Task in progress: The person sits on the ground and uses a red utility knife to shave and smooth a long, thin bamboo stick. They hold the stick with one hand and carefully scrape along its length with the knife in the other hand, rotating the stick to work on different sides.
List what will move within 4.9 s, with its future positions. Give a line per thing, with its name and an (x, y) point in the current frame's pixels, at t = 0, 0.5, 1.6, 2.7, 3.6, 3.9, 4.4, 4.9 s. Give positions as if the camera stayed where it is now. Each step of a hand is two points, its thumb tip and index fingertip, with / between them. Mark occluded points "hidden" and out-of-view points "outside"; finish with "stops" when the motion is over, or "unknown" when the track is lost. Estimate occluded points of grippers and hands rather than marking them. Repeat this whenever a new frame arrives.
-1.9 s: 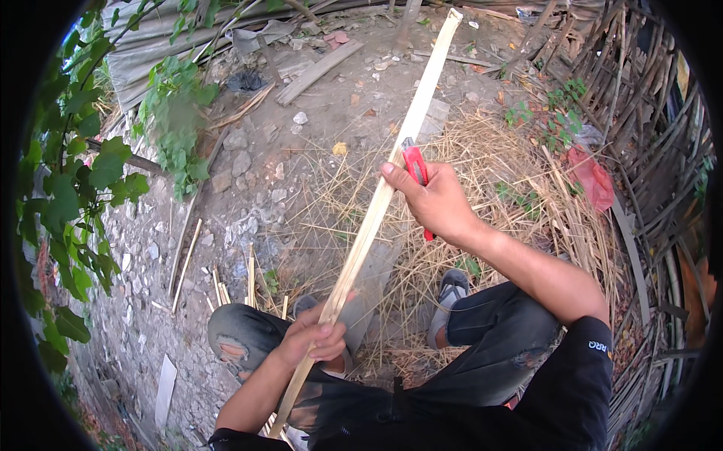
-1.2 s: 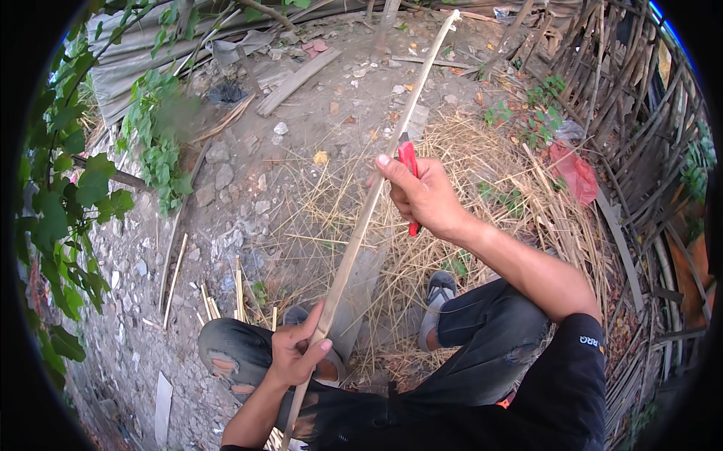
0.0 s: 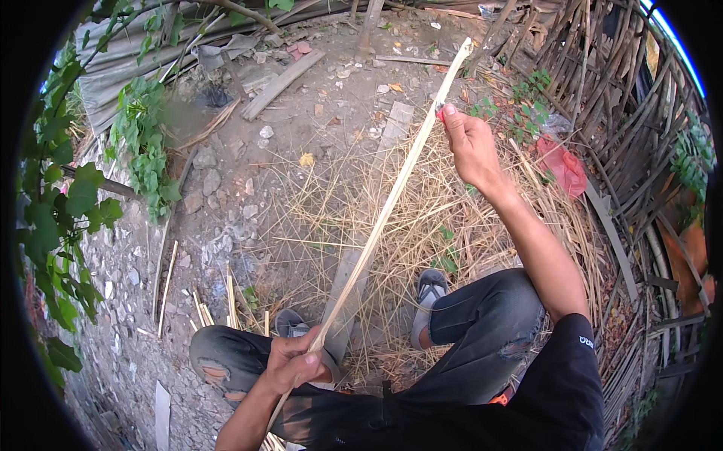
long thin bamboo stick: (369, 246) (361, 244) (377, 238) (364, 245) (311, 240) (313, 240) (344, 248) (357, 249)
red utility knife: (443, 117) (437, 132) (407, 130) (448, 123) (456, 152) (442, 150) (435, 119) (434, 127)
left hand: (313, 355)/(324, 323) (306, 353)/(322, 321) (315, 352)/(331, 315) (308, 354)/(325, 324) (279, 331)/(302, 303) (281, 333)/(304, 305) (300, 342)/(321, 316) (306, 343)/(331, 320)
right hand: (446, 106)/(439, 128) (437, 107)/(432, 147) (408, 118)/(409, 147) (433, 119)/(438, 118) (484, 90)/(468, 127) (452, 102)/(436, 138) (427, 121)/(432, 101) (422, 129)/(423, 116)

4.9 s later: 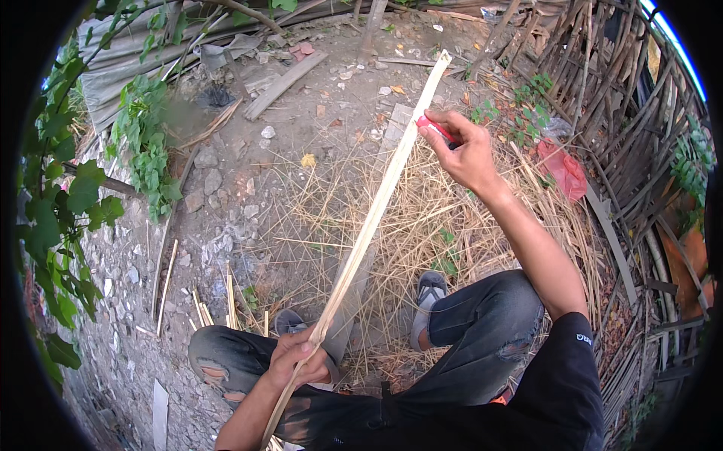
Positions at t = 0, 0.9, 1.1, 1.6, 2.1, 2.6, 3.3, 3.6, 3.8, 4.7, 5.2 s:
long thin bamboo stick: (358, 250) (330, 247) (350, 250) (334, 252) (365, 247) (372, 248) (362, 252) (362, 254) (363, 254) (336, 250) (337, 252)
red utility knife: (436, 130) (380, 169) (425, 127) (381, 175) (455, 139) (464, 138) (462, 136) (457, 138) (454, 138) (394, 172) (392, 170)
left hand: (307, 343)/(331, 321) (293, 328)/(320, 306) (302, 338)/(326, 316) (298, 335)/(320, 311) (313, 352)/(321, 319) (324, 354)/(326, 320) (324, 353)/(319, 318) (326, 354)/(320, 318) (326, 353)/(321, 317) (296, 338)/(320, 315) (298, 337)/(320, 312)
right hand: (424, 131)/(425, 119) (371, 171)/(369, 156) (409, 129)/(412, 117) (372, 181)/(369, 167) (431, 124)/(429, 121) (437, 118)/(437, 131) (435, 122)/(439, 136) (430, 128)/(434, 141) (429, 132)/(432, 142) (386, 179)/(394, 168) (379, 180)/(388, 170)

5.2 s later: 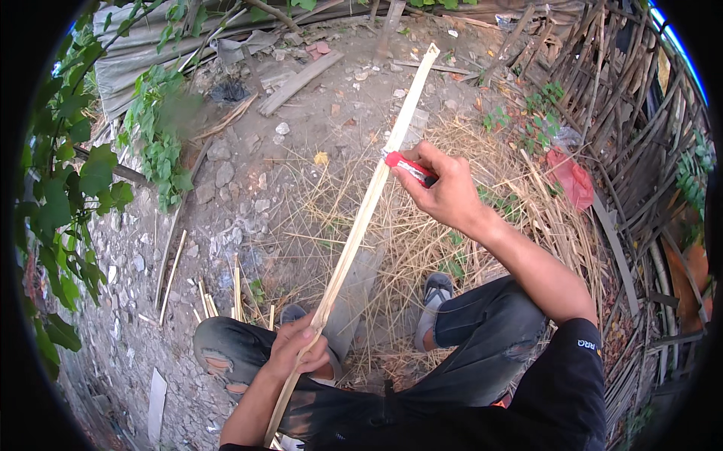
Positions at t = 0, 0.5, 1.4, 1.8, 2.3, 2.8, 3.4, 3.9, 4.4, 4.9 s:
long thin bamboo stick: (351, 246) (336, 234) (337, 252) (333, 236) (342, 254) (344, 254) (327, 271) (332, 266) (316, 273) (320, 273)
red utility knife: (410, 168) (351, 250) (388, 177) (347, 254) (384, 211) (349, 275) (353, 251) (348, 247) (350, 238) (343, 254)
left hand: (308, 329)/(331, 305) (298, 317)/(323, 297) (298, 323)/(325, 304) (293, 315)/(323, 295) (313, 323)/(326, 293) (329, 320)/(326, 287) (316, 308)/(326, 283) (330, 311)/(323, 279) (306, 300)/(324, 280) (304, 304)/(331, 283)
right hand: (397, 177)/(406, 168) (351, 254)/(351, 241) (379, 187)/(382, 179) (347, 257)/(344, 242) (364, 221)/(368, 202) (345, 286)/(340, 276) (338, 269)/(363, 263) (336, 272)/(353, 274) (346, 258)/(353, 247) (342, 267)/(340, 251)

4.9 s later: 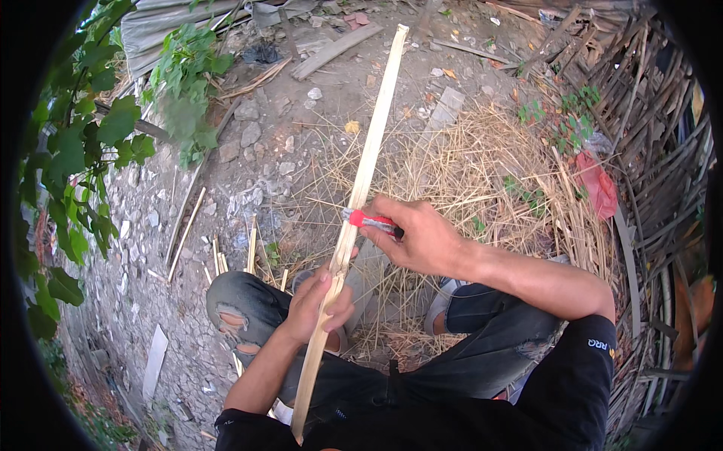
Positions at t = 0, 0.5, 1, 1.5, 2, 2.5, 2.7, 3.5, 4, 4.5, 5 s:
long thin bamboo stick: (346, 240) (345, 234) (350, 234) (333, 236) (296, 197) (221, 135) (131, 282) (432, 329) (412, 333) stops
red utility knife: (373, 222) (361, 258) (373, 231) (355, 283) (374, 222) (429, 425) (415, 423) (536, 327) (499, 310) (468, 327) (444, 331)
left hand: (325, 270)/(355, 251) (323, 267)/(352, 254) (339, 271)/(344, 240) (329, 261)/(328, 232) (292, 207)/(293, 174) unknown
right hand: (370, 236)/(370, 219) (357, 267)/(353, 253) (356, 245)/(365, 249) (364, 283)/(361, 276) (361, 239)/(380, 230) outside/(380, 438) outside/(349, 412) (541, 295)/(532, 301) (499, 282)/(489, 279) (467, 335)/(463, 335) (439, 339)/(449, 339)

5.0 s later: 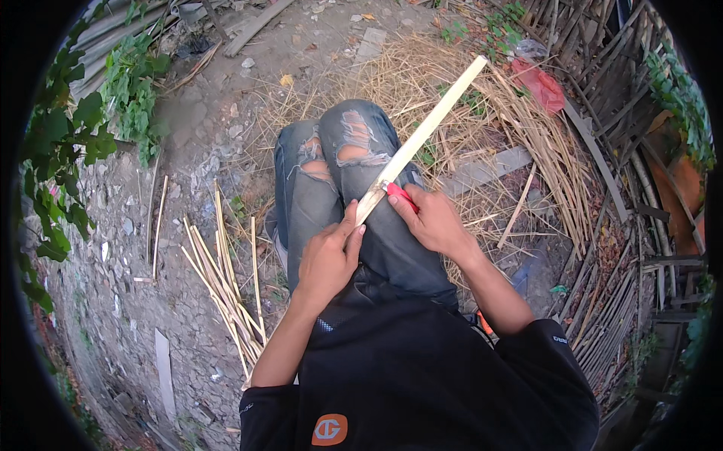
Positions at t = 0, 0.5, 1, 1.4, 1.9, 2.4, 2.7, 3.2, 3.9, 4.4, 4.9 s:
long thin bamboo stick: (368, 203) (349, 250) (354, 196) (356, 195) (317, 172) (249, 187) (260, 133) (287, 83) (278, 90) (281, 109) (290, 131)
red utility knife: (399, 195) (471, 135) (408, 187) (389, 192) (378, 121) (512, 23) (397, 12) (331, 34) (298, 87) (301, 92) outside
left hand: (361, 230)/(356, 203) (327, 286)/(324, 259) (342, 237)/(336, 208) (347, 234)/(339, 206) (308, 230)/(299, 198) (249, 250)/(242, 222) (249, 181)/(262, 157) (278, 123)/(299, 119) (273, 106)/(276, 96) (277, 123)/(283, 116) (272, 167)/(281, 151)
right hand: (395, 200)/(410, 206) (469, 133)/(468, 150) (400, 189)/(417, 197) (384, 198)/(402, 201) (384, 112)/(400, 119) (504, 25)/(514, 40) (387, 26)/(411, 25) (299, 34)/(304, 45) (291, 88)/(312, 94) (298, 86)/(318, 92) outside/(470, 9)

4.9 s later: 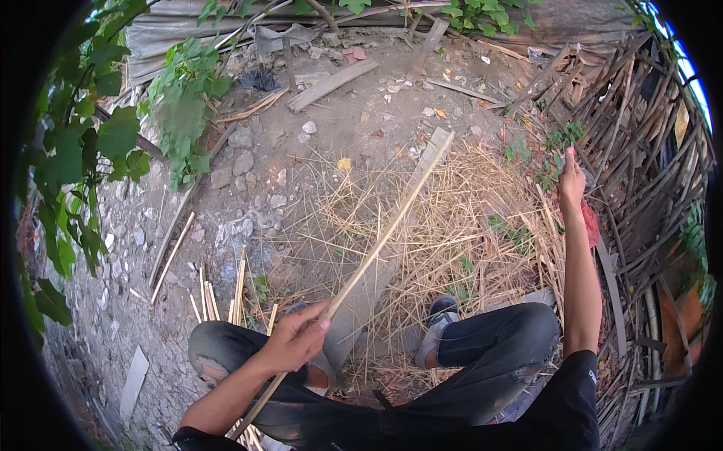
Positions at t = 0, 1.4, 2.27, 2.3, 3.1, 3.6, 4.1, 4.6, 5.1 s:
long thin bamboo stick: (352, 282) (369, 291) (356, 254) (355, 254) (350, 275) (359, 262) (362, 281) (348, 273) (353, 260)
red utility knife: (571, 151) (475, 168) (381, 257) (380, 256) (516, 156) (374, 273) (446, 167) (474, 165) (371, 258)
left hand: (327, 322)/(336, 298) (360, 316)/(362, 289) (360, 278)/(351, 248) (360, 278)/(351, 249) (337, 301)/(350, 279) (344, 286)/(353, 264) (344, 309)/(353, 285) (337, 296)/(348, 272) (349, 285)/(354, 263)
right hand: (564, 147)/(555, 163) (473, 164)/(482, 185) (375, 264)/(393, 268) (375, 264)/(393, 267) (515, 155)/(514, 184) (369, 277)/(389, 289) (438, 168)/(448, 196) (475, 172)/(481, 202) (371, 250)/(391, 260)

